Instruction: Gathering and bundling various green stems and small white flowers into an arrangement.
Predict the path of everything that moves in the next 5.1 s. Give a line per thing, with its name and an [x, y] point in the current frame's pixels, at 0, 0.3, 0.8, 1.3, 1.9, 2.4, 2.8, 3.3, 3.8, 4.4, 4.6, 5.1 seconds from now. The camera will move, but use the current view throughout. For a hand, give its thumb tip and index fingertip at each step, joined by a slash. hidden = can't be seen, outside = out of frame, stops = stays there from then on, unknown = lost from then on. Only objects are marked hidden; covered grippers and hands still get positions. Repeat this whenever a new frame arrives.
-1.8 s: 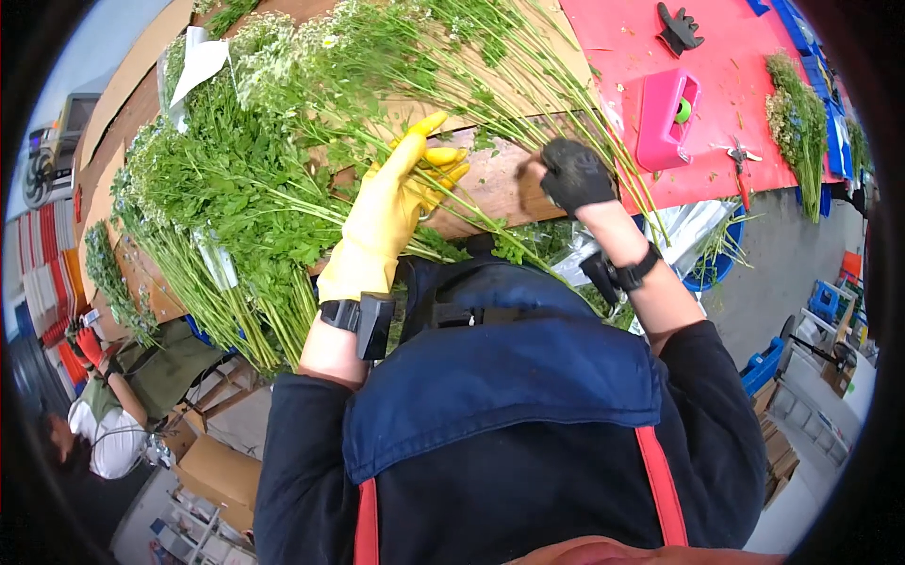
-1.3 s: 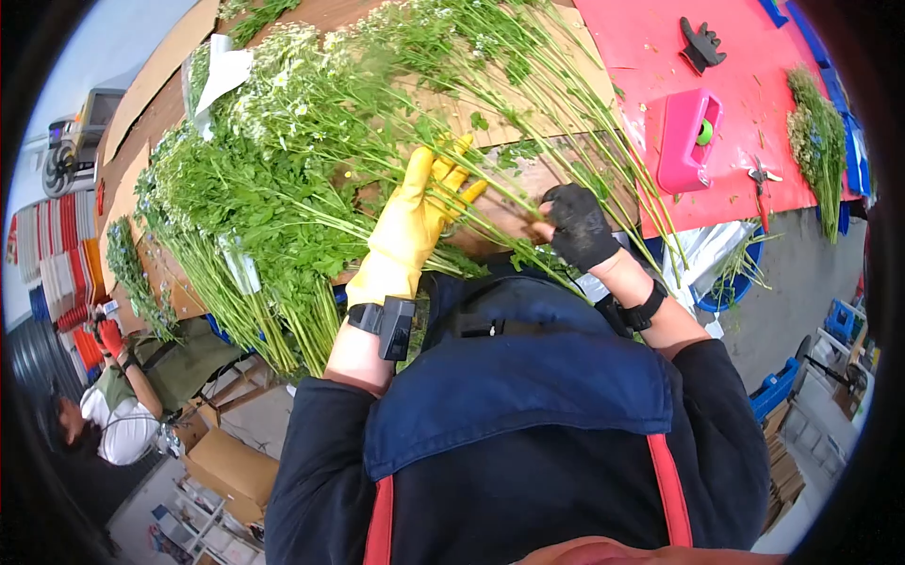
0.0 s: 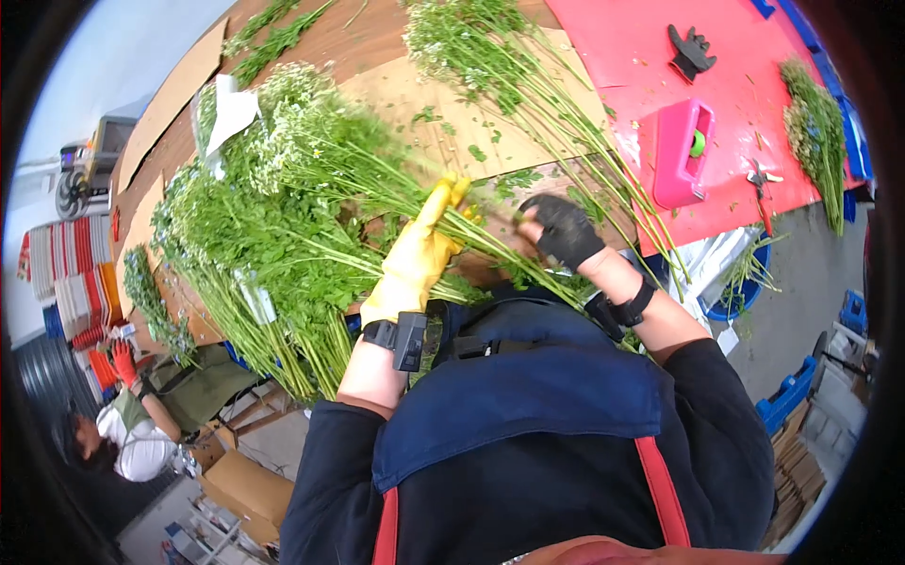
bouquet of small white flowers: [403, 191] [408, 183] [409, 182] [410, 186] [419, 179] [372, 231] [291, 277] [240, 388] [256, 409] [265, 403] [267, 396] [279, 385]
left hand: [438, 191]/[455, 178] [452, 184]/[472, 171] [453, 182]/[471, 165] [470, 196]/[489, 183] [490, 207]/[505, 192] [470, 237]/[487, 218] [351, 269]/[362, 232] [257, 383]/[259, 354] [257, 420]/[262, 391] [270, 402]/[275, 377] [275, 396]/[283, 368] [304, 411]/[304, 380]
right hand: [525, 229]/[527, 218] [572, 160]/[579, 157] [543, 229]/[544, 218] [566, 191]/[573, 189] [531, 152]/[525, 135] [552, 220]/[547, 205] [626, 244]/[620, 232] [460, 365]/[450, 333] [325, 424]/[334, 408] [339, 430]/[337, 431] [369, 405]/[358, 390] [376, 385]/[375, 376]

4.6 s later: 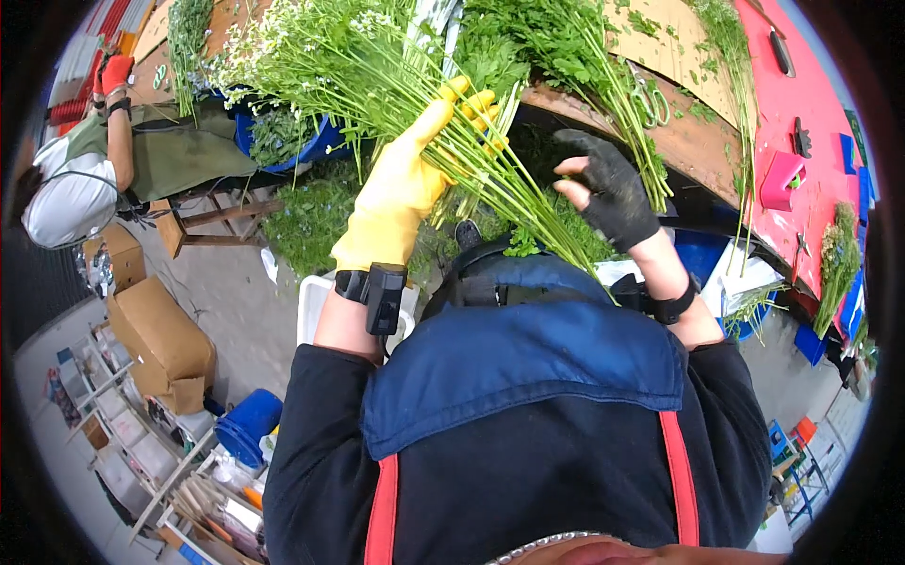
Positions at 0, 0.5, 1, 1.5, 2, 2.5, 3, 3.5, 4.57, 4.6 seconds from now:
bouquet of small white flowers: [403, 106] [422, 108] [332, 127] [261, 160] [260, 172] [262, 148] [279, 116] [296, 99] [318, 100] [317, 102]
blue-flowered stems: hidden hidden hidden [337, 9] [334, 4] outside hidden hidden [346, 60] [344, 61]
left hand: [440, 102]/[464, 85] [494, 137]/[510, 105] [401, 137]/[436, 129] [288, 148]/[322, 135] [282, 160]/[313, 148] [284, 141]/[310, 130] [308, 111]/[331, 100] [323, 95]/[347, 89] [353, 114]/[403, 111] [353, 116]/[401, 113]
right hand: [557, 187]/[558, 161] [549, 178]/[548, 170] [464, 198]/[473, 184] [337, 38]/[350, 38] [329, 36]/[345, 32] outside outside unknown

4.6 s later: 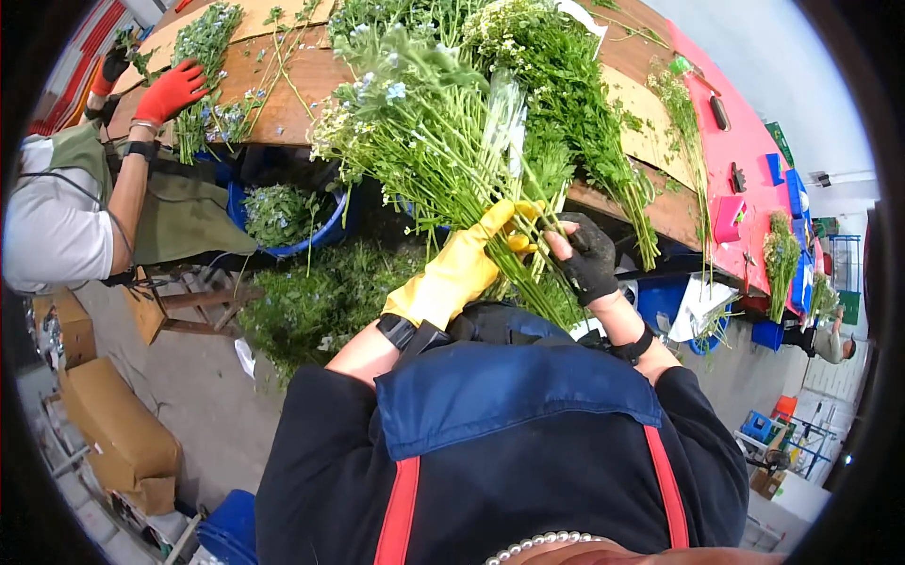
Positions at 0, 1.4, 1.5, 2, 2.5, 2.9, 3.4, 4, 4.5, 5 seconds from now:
bouquet of small white flowers: [445, 184] [540, 205] [565, 206] [653, 235] [690, 211] [709, 190] [732, 195] [721, 234] [719, 235] [745, 248]
blue-flowered stems: [467, 148] [571, 167] [588, 176] [668, 213] [703, 197] [729, 185] hidden hidden hidden hidden
left hand: [502, 206]/[532, 208] [586, 235]/[601, 230] [608, 241]/[620, 233] [679, 260]/[682, 259] [710, 247]/[709, 247] [723, 228]/[720, 233] [733, 247]/[745, 242] [720, 237]/[714, 232] [720, 240]/[715, 235] [748, 261]/[738, 254]
right hand: [548, 240]/[550, 230] [610, 273]/[611, 264] [618, 277]/[618, 266] [668, 291]/[663, 290] [690, 277]/[687, 271] [679, 272]/[682, 256] [720, 252]/[719, 238] [760, 307]/[763, 306] [728, 227]/[724, 230] [730, 245]/[738, 236]

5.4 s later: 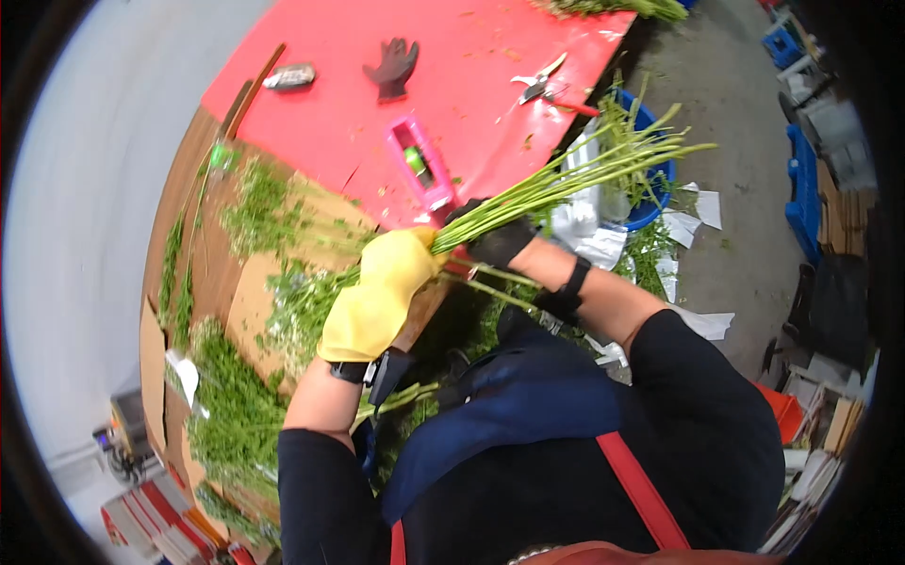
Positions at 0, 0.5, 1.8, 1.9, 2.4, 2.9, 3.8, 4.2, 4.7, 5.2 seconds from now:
bouquet of small white flowers: [445, 237] [432, 219] [466, 285] [462, 280] [450, 247] [428, 136] [352, 179] stops
leafy white daisy stems: hidden hidden hidden hidden hidden hidden [277, 426] [277, 426] [277, 426] [259, 429]
left hand: [446, 250]/[436, 246] [425, 237]/[416, 228] [489, 303]/[484, 318] [483, 293]/[468, 299] [476, 249]/[465, 234] [440, 160]/[419, 84] [400, 373]/[379, 360] [352, 423]/[363, 423] [348, 406]/[363, 402] [313, 462]/[329, 454]
right hand: [457, 244]/[448, 230] [438, 246]/[435, 233] [477, 277]/[465, 262] [476, 281]/[466, 271] [565, 238]/[553, 204] [553, 174]/[555, 152] [401, 88]/[378, 73] [367, 167]/[352, 166] [332, 403]/[334, 396] [312, 395]/[312, 385]

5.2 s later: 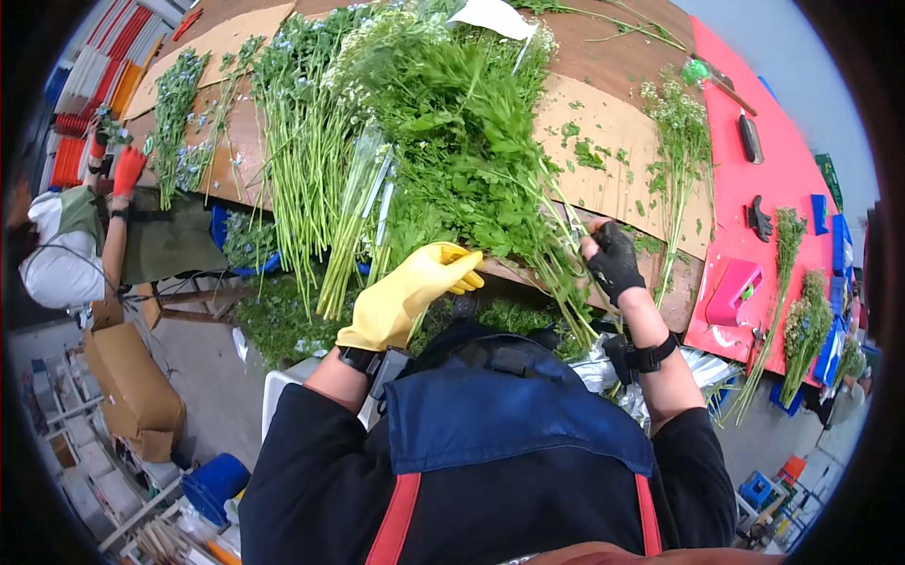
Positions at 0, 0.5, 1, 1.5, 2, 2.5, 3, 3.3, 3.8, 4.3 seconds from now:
leafy white daisy stems: [516, 162] [547, 144] [644, 118] [564, 177] [532, 176] [524, 181] [540, 202] [534, 194] [518, 197] [510, 210]
left hand: [482, 255]/[483, 265] [493, 184]/[499, 191] [520, 135]/[533, 127] [518, 118]/[555, 69] [501, 113]/[531, 84] [512, 139]/[525, 108] [447, 102]/[501, 93] [487, 116]/[533, 89] [480, 118]/[516, 100] [357, 129]/[438, 113]
right hand: [582, 236]/[586, 230] [645, 241]/[647, 236] [670, 267]/[665, 263] [626, 271]/[630, 254] [550, 166]/[536, 164] [539, 186]/[540, 169] [582, 241]/[574, 220] [550, 224]/[541, 199] [531, 222]/[536, 206] [574, 243]/[582, 218]

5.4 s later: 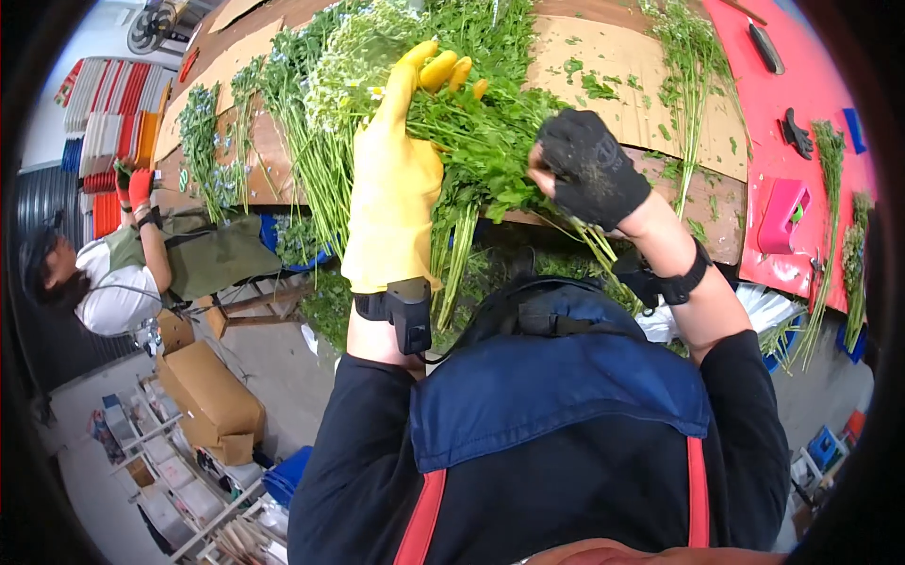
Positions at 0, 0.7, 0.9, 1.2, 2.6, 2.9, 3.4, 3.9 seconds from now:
leafy white daisy stems: [474, 134] [477, 135] [474, 133] [470, 136] [468, 154] [459, 148] [479, 157] [468, 155]
left hand: [441, 93]/[437, 55] [434, 125]/[437, 58] [425, 131]/[437, 53] [435, 102]/[435, 67] [395, 128]/[437, 104] [496, 168]/[521, 170] [526, 188]/[539, 191] [542, 210]/[541, 213]
right hand: [531, 172]/[534, 162] [529, 155]/[520, 132] [520, 149]/[507, 134] [501, 137]/[513, 120] [586, 245]/[593, 229] [563, 242]/[566, 223] [572, 224]/[571, 213] [486, 142]/[471, 128]

